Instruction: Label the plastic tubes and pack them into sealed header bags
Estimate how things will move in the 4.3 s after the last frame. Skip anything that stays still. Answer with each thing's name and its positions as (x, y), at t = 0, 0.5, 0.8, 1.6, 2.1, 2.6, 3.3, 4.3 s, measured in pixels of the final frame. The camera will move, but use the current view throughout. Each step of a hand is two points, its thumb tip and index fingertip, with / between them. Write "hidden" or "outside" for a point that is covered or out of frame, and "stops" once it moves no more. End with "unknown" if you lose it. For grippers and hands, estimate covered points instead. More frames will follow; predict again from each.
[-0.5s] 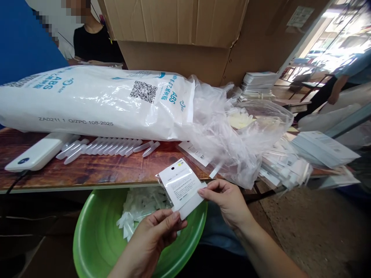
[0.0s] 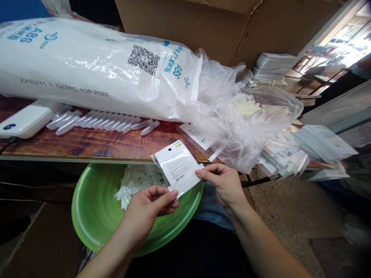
clear header bag with white printed card: (178, 168) (176, 167) (176, 168) (176, 166) (166, 165) (149, 152) (108, 160) (50, 159)
left hand: (180, 193)/(173, 197) (184, 192)/(187, 191) (182, 190)/(184, 198) (182, 191)/(184, 199) (178, 191)/(181, 196) (153, 194)/(161, 202) (126, 204)/(137, 208) (82, 204)/(92, 203)
right hand: (198, 173)/(203, 172) (195, 171)/(201, 171) (195, 171)/(201, 171) (195, 170)/(200, 171) (185, 183)/(179, 174) (154, 195)/(158, 195) (118, 209)/(125, 211) (118, 182)/(119, 160)

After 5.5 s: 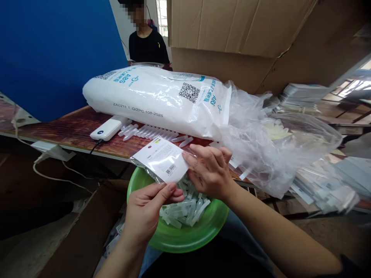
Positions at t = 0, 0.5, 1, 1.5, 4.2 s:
clear header bag with white printed card: (161, 160) (168, 161) (192, 169) (213, 176) (128, 239)
clear header bag with white printed card: (227, 154) (227, 154) (227, 154) hidden (215, 154)
left hand: (176, 185)/(177, 186) (180, 180)/(184, 185) (181, 158)/(184, 157) (201, 156)/(201, 159) (123, 218)/(122, 217)
right hand: (191, 169)/(184, 156) (186, 173)/(179, 160) (195, 179)/(194, 155) (218, 164)/(216, 157) (198, 176)/(204, 160)

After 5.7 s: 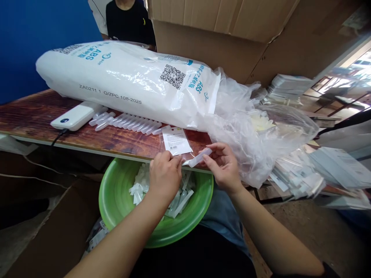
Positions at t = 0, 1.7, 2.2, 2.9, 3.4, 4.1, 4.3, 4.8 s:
small translucent plastic tubes: hidden hidden hidden hidden (275, 116) (182, 158) (186, 155) (188, 152)
left hand: (183, 160)/(182, 160) (180, 159)/(180, 160) (183, 157)/(182, 160) (178, 160)/(182, 158) (178, 165)/(182, 160) (175, 168)/(181, 162) stops
right hand: (204, 158)/(209, 149) (203, 110)/(196, 107) unknown

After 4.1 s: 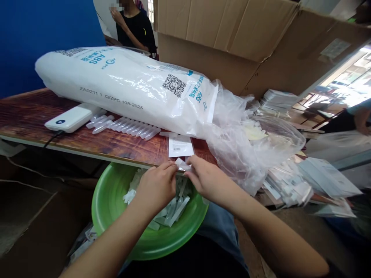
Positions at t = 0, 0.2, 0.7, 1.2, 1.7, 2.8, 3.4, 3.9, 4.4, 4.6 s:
clear header bag with white printed card: (181, 148) (181, 148) (180, 146) (180, 146) (181, 146) (178, 148) (179, 148) (180, 151) (180, 152) (183, 156)
small translucent plastic tubes: (182, 164) (185, 162) (188, 159) (178, 170) (181, 163) hidden hidden hidden hidden hidden
left hand: (174, 174)/(180, 169) (174, 176)/(180, 169) (172, 177)/(182, 167) (177, 176)/(181, 172) (175, 175)/(179, 169) (174, 176)/(179, 165) (173, 177)/(178, 167) (167, 177)/(173, 173) (164, 173)/(175, 173) (163, 171)/(172, 170)
right hand: (189, 173)/(188, 167) (187, 165)/(187, 166) (183, 162)/(193, 163) (164, 167)/(179, 165) (182, 169)/(182, 161) (181, 162)/(178, 144) (185, 158)/(179, 143) (189, 162)/(183, 153) (186, 169)/(183, 156) (192, 183)/(185, 165)

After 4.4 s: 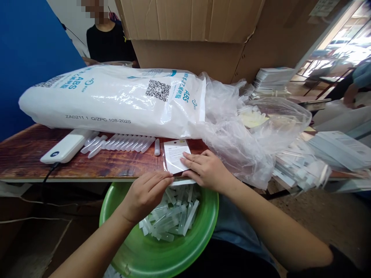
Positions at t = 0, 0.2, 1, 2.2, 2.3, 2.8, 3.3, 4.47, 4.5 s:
clear header bag with white printed card: (177, 158) (180, 163) (185, 171) (189, 180) (189, 181) (188, 184) (185, 187) (184, 180) (184, 181)
left hand: (164, 184)/(175, 182) (162, 183)/(171, 181) (164, 192)/(172, 190) (185, 204)/(174, 215) (186, 206)/(178, 209) (192, 211)/(195, 214) (193, 212)/(194, 218) (182, 208)/(183, 203) (183, 209)/(183, 203)
right hand: (186, 176)/(181, 162) (195, 189)/(184, 172) (201, 186)/(195, 179) (204, 188)/(212, 194) (204, 188)/(212, 193) (204, 190)/(210, 192) (202, 191)/(208, 192) (200, 189)/(204, 189) (200, 189)/(204, 189)

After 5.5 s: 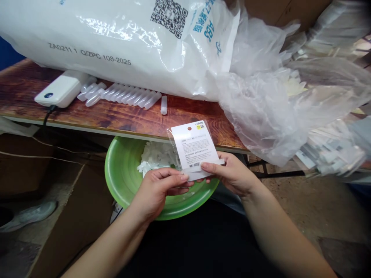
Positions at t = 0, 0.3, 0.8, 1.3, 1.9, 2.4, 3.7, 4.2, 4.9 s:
clear header bag with white printed card: (195, 149) (195, 146) (193, 148) (194, 147) (186, 145) (163, 130) (98, 129) (102, 123) (106, 120)
left hand: (189, 177)/(187, 178) (186, 176)/(186, 174) (190, 177)/(195, 172) (189, 175)/(192, 180) (182, 174)/(185, 174) (159, 177)/(169, 170) (120, 167)/(121, 163) (116, 172)/(119, 168) (129, 168)/(131, 165)
right hand: (202, 165)/(197, 160) (200, 162)/(196, 160) (198, 163)/(195, 159) (199, 162)/(196, 158) (211, 150)/(216, 137) (158, 183)/(160, 179) (230, 159)/(230, 156) (180, 162)/(180, 134) (159, 142)/(175, 138)

